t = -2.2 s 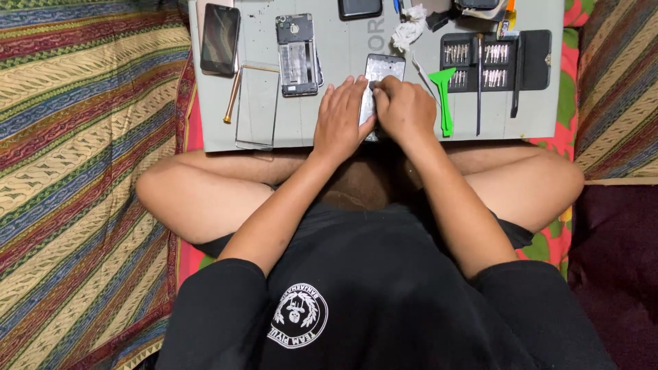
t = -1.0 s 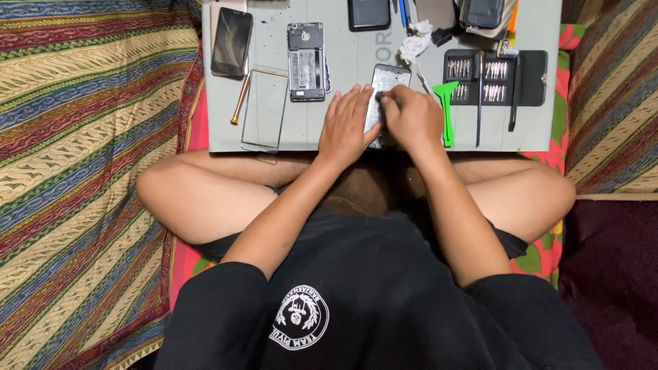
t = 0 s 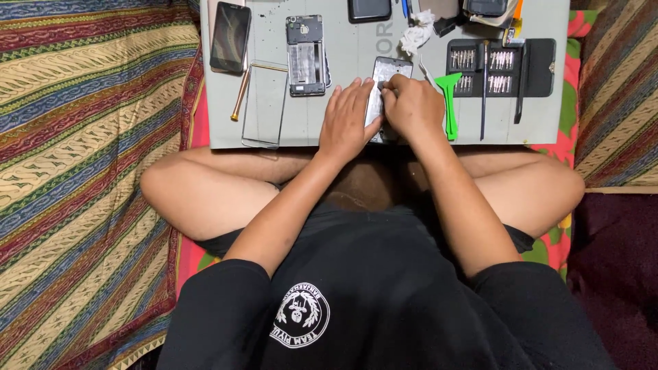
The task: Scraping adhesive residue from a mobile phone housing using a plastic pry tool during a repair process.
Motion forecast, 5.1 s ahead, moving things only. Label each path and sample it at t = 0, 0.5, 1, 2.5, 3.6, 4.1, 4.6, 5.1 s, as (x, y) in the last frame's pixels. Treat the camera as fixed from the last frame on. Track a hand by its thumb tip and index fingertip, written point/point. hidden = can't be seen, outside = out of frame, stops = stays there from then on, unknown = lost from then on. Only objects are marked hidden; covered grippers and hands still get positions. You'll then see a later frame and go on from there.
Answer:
small scraper blade with white grip: (382, 85) (382, 85) (382, 85) (380, 83) (410, 81) (414, 79) (401, 76) (411, 83)
left hand: (380, 116)/(371, 82) (379, 116)/(370, 82) (378, 116)/(370, 81) (377, 116)/(370, 80) (386, 71)/(377, 50) (374, 49)/(380, 36) (388, 59)/(384, 61) (383, 69)/(381, 65)
right hand: (388, 92)/(390, 90) (388, 91)/(389, 89) (389, 91)/(390, 90) (384, 91)/(387, 88) (406, 85)/(420, 60) (409, 84)/(424, 59) (390, 78)/(401, 54) (399, 89)/(413, 66)

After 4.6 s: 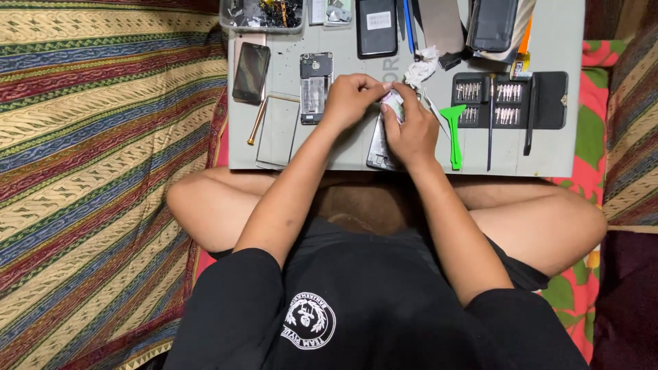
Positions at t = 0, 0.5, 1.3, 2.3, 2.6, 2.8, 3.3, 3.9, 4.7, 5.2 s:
small scraper blade with white grip: (395, 106) (406, 113) (403, 101) (411, 95) (403, 108) (393, 110) (387, 108) stops
left hand: (385, 90)/(382, 92) (378, 100)/(378, 96) (377, 129)/(380, 113) (379, 131)/(374, 116) (380, 130)/(372, 104) stops
right hand: (385, 108)/(395, 86) (395, 118)/(407, 97) (407, 109)/(403, 98) (413, 105)/(407, 100) (402, 112)/(405, 102) (395, 117)/(397, 107) (392, 113)/(393, 106) (392, 113)/(390, 107) stops

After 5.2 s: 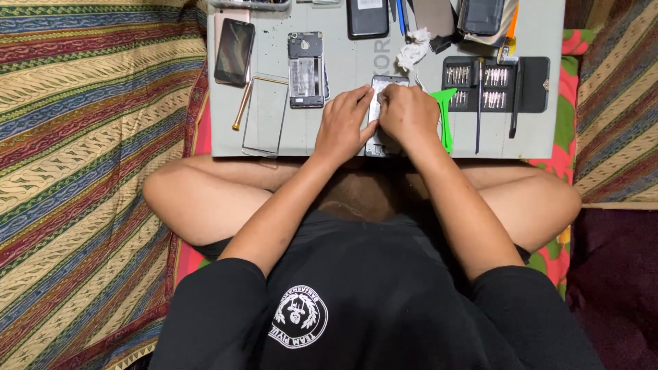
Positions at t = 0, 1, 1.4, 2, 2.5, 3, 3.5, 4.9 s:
small scraper blade with white grip: (382, 99) (383, 98) (389, 99) (388, 93) (391, 95) (393, 97) (394, 93) (400, 87)
right hand: (390, 102)/(386, 99) (392, 103)/(388, 100) (396, 105)/(394, 98) (395, 97)/(390, 91) (397, 101)/(394, 95) (401, 103)/(395, 97) (401, 97)/(395, 92) (405, 93)/(405, 86)

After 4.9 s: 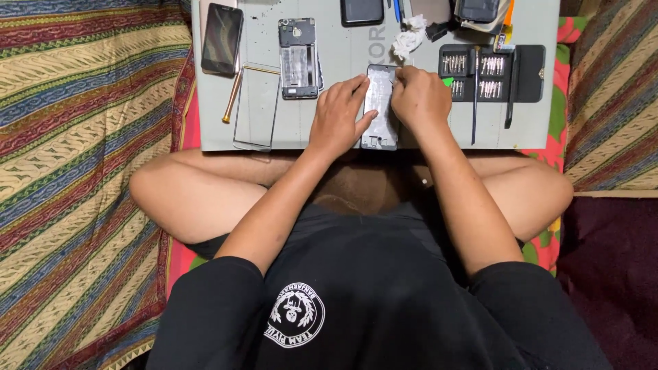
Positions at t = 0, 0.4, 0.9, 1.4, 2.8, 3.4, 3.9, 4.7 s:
small scraper blade with white grip: (397, 78) (396, 76) (397, 80) (396, 79) (385, 76) (390, 76) (385, 75) (377, 79)
right hand: (402, 85)/(402, 77) (403, 83)/(402, 80) (403, 85)/(402, 82) (403, 85)/(401, 80) (393, 81)/(388, 77) (398, 82)/(394, 76) (394, 80)/(391, 76) (385, 83)/(382, 75)

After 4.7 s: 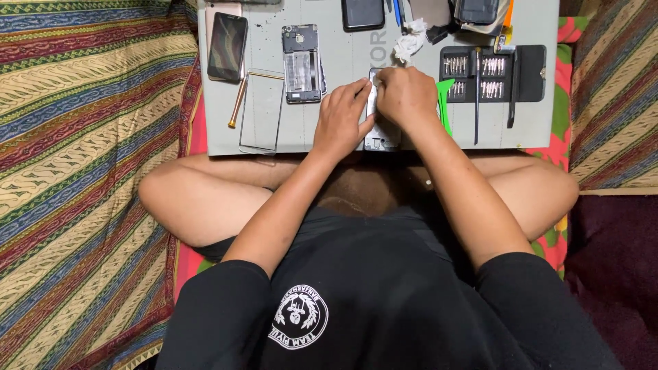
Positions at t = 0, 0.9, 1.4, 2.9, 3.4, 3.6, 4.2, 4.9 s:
small scraper blade with white grip: (378, 81) (380, 81) (375, 80) (376, 79) (375, 74) (375, 74) (378, 76) (393, 75)
right hand: (386, 84)/(384, 77) (389, 85)/(385, 76) (381, 84)/(380, 79) (385, 82)/(382, 76) (385, 76)/(383, 70) (383, 75)/(381, 69) (389, 77)/(382, 71) (400, 83)/(394, 68)

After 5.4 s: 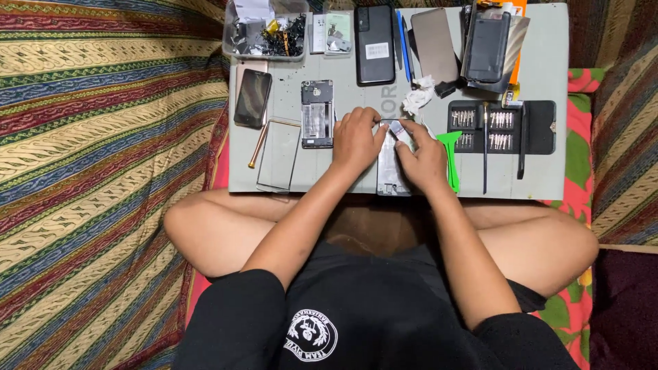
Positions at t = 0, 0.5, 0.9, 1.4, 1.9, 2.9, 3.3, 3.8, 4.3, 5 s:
small scraper blade with white grip: (399, 132) (400, 130) (400, 128) (399, 128) (400, 129) (398, 141) (389, 162) (384, 151) stops
left hand: (383, 128)/(377, 121) (377, 118)/(374, 123) (376, 119)/(374, 120) (374, 118)/(370, 121) (369, 143)/(373, 125) (376, 148)/(380, 136) stops
right hand: (401, 148)/(400, 124) (400, 144)/(400, 123) (398, 141)/(401, 122) (399, 141)/(400, 122) (398, 141)/(401, 122) (397, 150)/(394, 136) (392, 169)/(391, 161) (390, 156)/(389, 154) stops

